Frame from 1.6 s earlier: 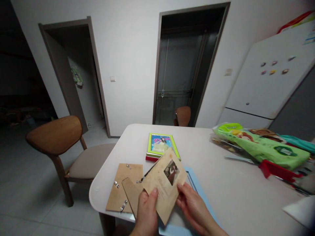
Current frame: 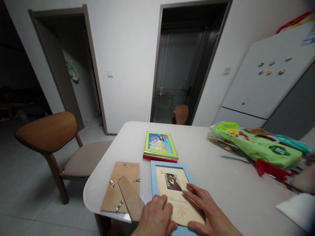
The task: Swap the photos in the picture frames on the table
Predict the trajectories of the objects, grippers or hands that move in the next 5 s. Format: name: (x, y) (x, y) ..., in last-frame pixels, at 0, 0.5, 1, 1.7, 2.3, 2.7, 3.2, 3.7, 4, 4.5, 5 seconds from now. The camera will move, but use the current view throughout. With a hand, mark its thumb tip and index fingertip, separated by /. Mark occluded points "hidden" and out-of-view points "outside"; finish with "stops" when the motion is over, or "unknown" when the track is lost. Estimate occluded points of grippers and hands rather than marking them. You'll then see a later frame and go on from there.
brown backing board of the blue frame: (122, 187) (122, 187) (122, 187) (122, 187) (122, 187) (122, 187) (122, 185) (130, 180) (172, 191) (177, 193) (176, 194)
left hand: (172, 225)/(173, 211) (175, 225)/(177, 211) (177, 217)/(182, 211) (181, 222)/(184, 216) (175, 216)/(179, 214) (170, 216)/(172, 198) (143, 213)/(143, 187) (121, 206)/(123, 189) (166, 215)/(164, 199) outside/(171, 211) outside/(168, 212)
right hand: (190, 221)/(184, 193) (195, 226)/(188, 210) (201, 223)/(190, 211) (203, 226)/(192, 213) (195, 223)/(183, 209) (184, 205)/(181, 188) (152, 196)/(150, 183) (143, 201)/(138, 183) (188, 208)/(181, 194) (189, 192)/(184, 185) (188, 194)/(183, 189)

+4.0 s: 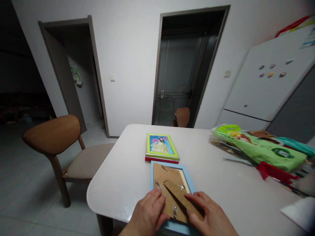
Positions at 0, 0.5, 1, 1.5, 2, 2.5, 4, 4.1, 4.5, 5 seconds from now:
light blue picture frame: (175, 194) (178, 194) (177, 195) (177, 195) (176, 194) (175, 194) hidden (208, 186) (231, 184) (229, 183)
left hand: (167, 215)/(165, 200) outside/(173, 212) outside/(170, 213) outside/(170, 213) outside/(168, 216) outside/(167, 216) unknown
right hand: (189, 209)/(182, 195) (191, 194)/(185, 187) (189, 196)/(184, 190) (185, 227)/(174, 215) (180, 216)/(175, 220) (160, 188)/(159, 193) unknown

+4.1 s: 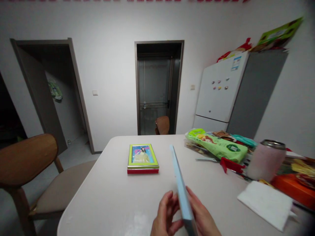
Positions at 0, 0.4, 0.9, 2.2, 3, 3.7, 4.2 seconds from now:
light blue picture frame: (182, 190) (202, 184) (199, 183) stops
lime green picture frame: (142, 155) (142, 155) (142, 155) (147, 212) (143, 213) stops
right hand: (189, 198)/(179, 186) (210, 175)/(208, 170) (165, 168)/(164, 161) (167, 207)/(164, 189) (148, 204)/(145, 200) (140, 186)/(138, 184) (140, 201)/(136, 195)

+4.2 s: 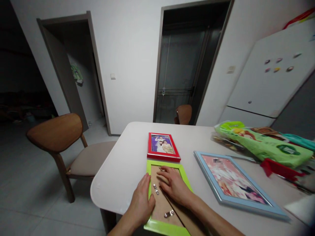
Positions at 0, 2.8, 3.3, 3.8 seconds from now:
lime green picture frame: (169, 196) (175, 181) (173, 186) (177, 185)
photo of a woman in a yellow dress: hidden (152, 177) (145, 187) (145, 175)
brown backing board of the green frame: (168, 197) (118, 182) stops
left hand: (150, 196)/(150, 175) (150, 188)/(147, 169) (129, 202)/(130, 184) (143, 194)/(148, 180)
right hand: (163, 183)/(158, 177) (189, 178)/(189, 165) (189, 184)/(188, 175) (153, 170)/(149, 166)

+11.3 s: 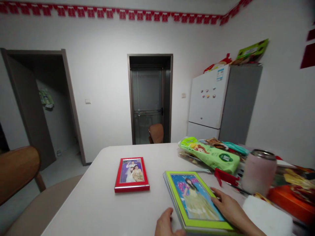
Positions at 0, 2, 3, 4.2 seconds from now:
lime green picture frame: (196, 199) (183, 202) stops
photo of a woman in a yellow dress: (196, 198) (183, 202) stops
red picture frame: (132, 172) outside (124, 234) outside
left hand: (178, 233)/(172, 208) outside/(106, 229) outside/(106, 229) outside/(106, 226)
right hand: (212, 195)/(208, 187) outside/(128, 234) outside outside/(131, 232)

